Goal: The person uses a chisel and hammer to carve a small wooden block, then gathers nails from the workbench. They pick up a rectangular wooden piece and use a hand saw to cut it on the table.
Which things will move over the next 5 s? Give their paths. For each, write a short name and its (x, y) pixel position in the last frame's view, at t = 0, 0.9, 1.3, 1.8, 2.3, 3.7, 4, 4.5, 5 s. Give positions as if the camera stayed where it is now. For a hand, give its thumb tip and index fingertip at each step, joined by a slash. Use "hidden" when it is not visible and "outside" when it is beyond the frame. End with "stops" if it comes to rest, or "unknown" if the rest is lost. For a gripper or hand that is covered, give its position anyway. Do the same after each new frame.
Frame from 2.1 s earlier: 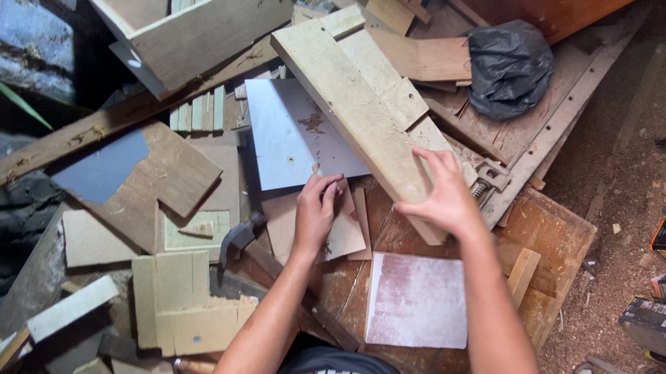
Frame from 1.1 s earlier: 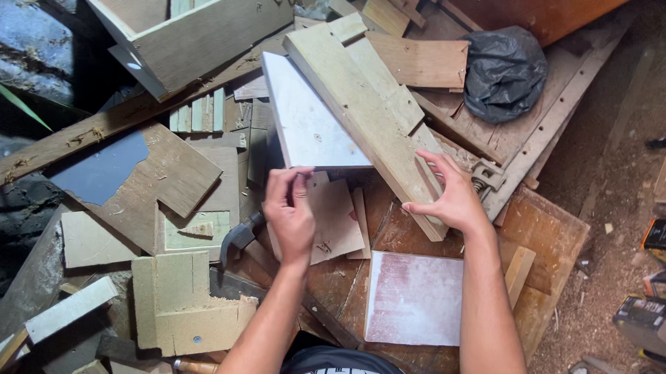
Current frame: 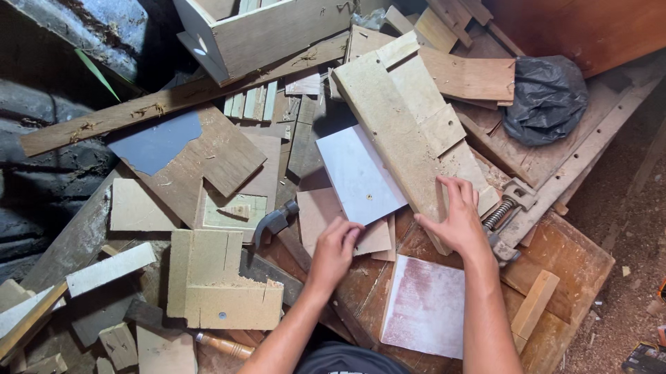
small narrow plywood block: hidden hidden hidden hidden (241, 141) (222, 188) stops
bunch of small nails: hidden hidden hidden hidden hidden hidden (272, 125) (271, 162) (270, 164)
left hand: (355, 227)/(360, 225) (290, 175)/(287, 172) (291, 159)/(287, 152) (281, 136)/(278, 121) (248, 144)/(248, 136) (255, 122)/(254, 118) (223, 134)/(258, 111) (237, 142)/(266, 128) (235, 142)/(265, 127)
right hand: (418, 220)/(439, 177) (312, 136)/(294, 109) (309, 136)/(294, 117) (306, 137)/(314, 134) (306, 137)/(316, 136) (289, 127)/(290, 116) (274, 130)/(275, 119) (287, 113)/(289, 108) (300, 104)/(292, 94)

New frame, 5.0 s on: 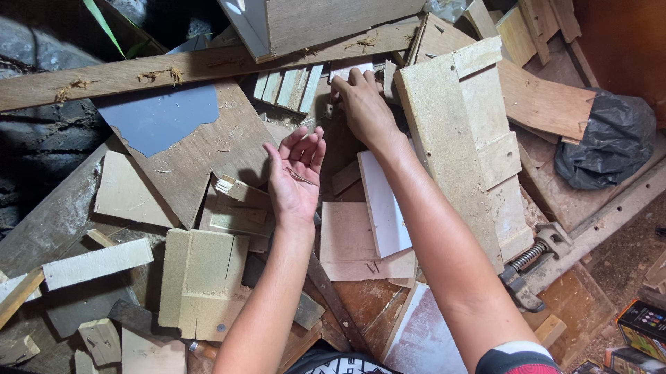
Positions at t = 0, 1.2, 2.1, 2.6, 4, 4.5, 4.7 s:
bunch of small nails: (302, 178) (269, 176) (262, 180) (259, 181) (279, 180) (303, 174) (299, 169)
left hand: (264, 144)/(302, 131) (219, 148)/(261, 151) (221, 150)/(255, 156) (222, 149)/(255, 157) (253, 148)/(280, 157) (284, 143)/(302, 146) (285, 144)/(297, 146)
right hand: (344, 102)/(336, 88) (346, 125)/(337, 113) (306, 116)/(309, 119) (312, 124)/(316, 124) (322, 131)/(319, 123) (313, 152)/(311, 142) (308, 160)/(304, 150)

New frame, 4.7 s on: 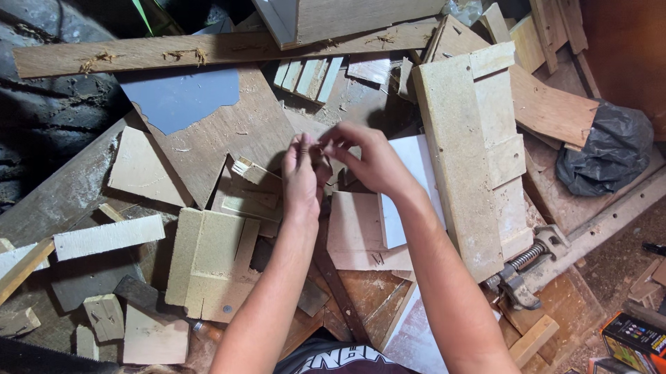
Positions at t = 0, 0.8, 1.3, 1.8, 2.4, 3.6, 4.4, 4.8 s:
bunch of small nails: (315, 161) (295, 168) (297, 166) (297, 168) (310, 170) hidden (352, 134) (352, 133)
left hand: (303, 136)/(314, 139) (286, 136)/(293, 146) (287, 140)/(301, 153) (288, 135)/(300, 152) (302, 137)/(314, 154) (360, 100)/(370, 108) (340, 106)/(361, 117) (334, 109)/(360, 119)
right hand: (329, 152)/(325, 142) (357, 134)/(355, 127) (326, 141)/(332, 117) (344, 159)/(343, 158) (388, 105)/(401, 58) (395, 115)/(402, 79) (397, 118)/(404, 86) (408, 110)/(396, 99)

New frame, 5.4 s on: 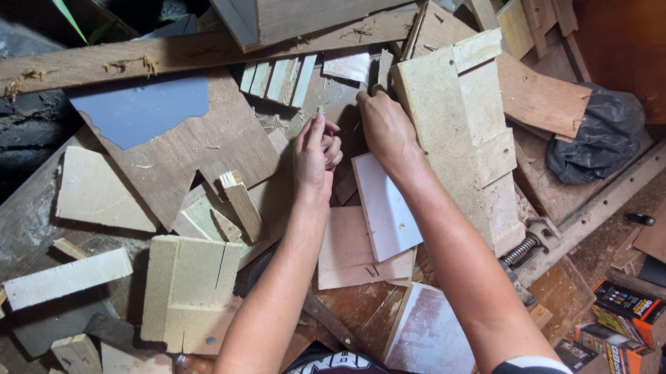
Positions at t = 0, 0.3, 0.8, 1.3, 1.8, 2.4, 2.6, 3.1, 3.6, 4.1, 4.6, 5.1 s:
bunch of small nails: hidden hidden hidden (310, 237) (274, 294) outside outside outside outside outside outside hidden
left hand: (318, 114)/(333, 129) (307, 120)/(322, 133) (280, 131)/(299, 140) (312, 214)/(308, 221) (262, 263)/(271, 269) (164, 371)/(171, 372) outside outside outside outside outside outside
right hand: (373, 107)/(368, 99) (353, 114)/(360, 105) (322, 124)/(322, 130) (317, 229)/(317, 223) (284, 282)/(284, 273) outside outside outside outside outside outside outside

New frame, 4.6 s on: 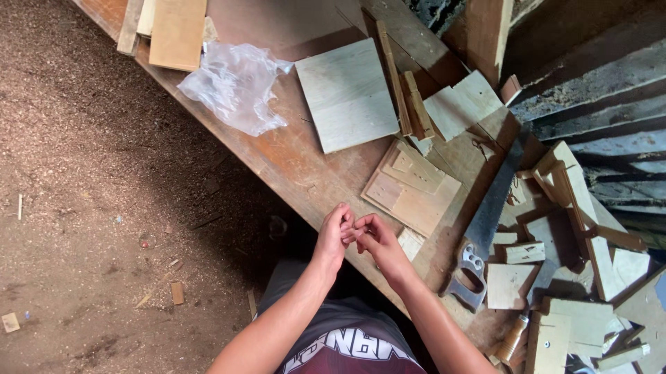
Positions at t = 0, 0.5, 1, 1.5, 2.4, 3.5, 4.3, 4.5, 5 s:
bunch of small nails: (349, 229) hidden hidden hidden hidden (280, 166) stops
rectangular tan wooden piece: (178, 29) (178, 29) (178, 29) (178, 29) (178, 29) (178, 29) (178, 29) (164, 55) (182, 72)
clear plastic bag: (235, 86) (235, 86) (235, 86) (235, 86) (235, 86) (212, 130) (217, 135) stops
pale square plywood board: (347, 96) (347, 96) (347, 96) (347, 96) (347, 96) (330, 110) (338, 117) (340, 119) (352, 144)
left hand: (343, 204)/(344, 220) (303, 166)/(298, 173) (306, 165)/(305, 159) (301, 164)/(304, 154) (297, 149)/(292, 147) (268, 156)/(269, 141) (204, 107)/(203, 105) (151, 94)/(133, 92) (173, 106)/(177, 113)
right hand: (357, 233)/(356, 228) (303, 196)/(304, 191) (329, 168)/(327, 166) (327, 181)/(326, 179) (332, 173)/(333, 169) (302, 156)/(312, 117) (313, 151)/(322, 125) (315, 148)/(323, 126) (308, 147)/(315, 124)

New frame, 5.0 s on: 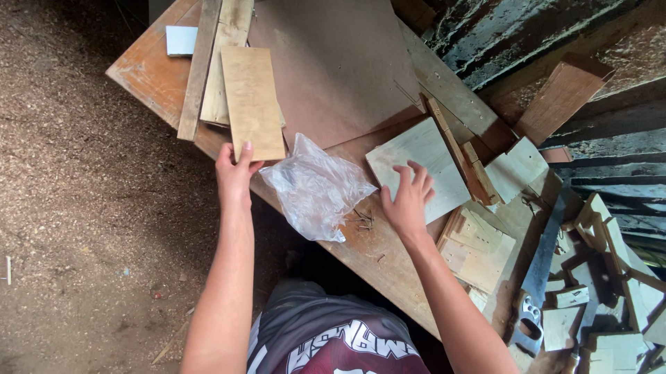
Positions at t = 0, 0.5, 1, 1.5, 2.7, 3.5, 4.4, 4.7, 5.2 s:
rectangular tan wooden piece: (253, 103) (256, 102) (262, 106) (292, 149) outside outside outside outside (552, 363)
hand saw: (541, 265) (541, 265) (541, 265) (541, 265) (541, 265) (541, 265) (541, 265) outside outside
left hand: (247, 142)/(248, 147) (262, 144)/(262, 142) (269, 149)/(271, 145) (274, 191)/(277, 179) (408, 271)/(428, 280) (442, 307)/(443, 296) (454, 300)/(442, 288) (452, 289)/(445, 286) (415, 289)/(413, 288)
right hand: (384, 191)/(394, 169) (302, 153)/(305, 131) (297, 144)/(309, 132) (338, 167)/(334, 153) (499, 309)/(517, 307) (515, 360)/(522, 342) (536, 371)/(573, 366) (521, 353)/(547, 352) (547, 357)/(548, 351)

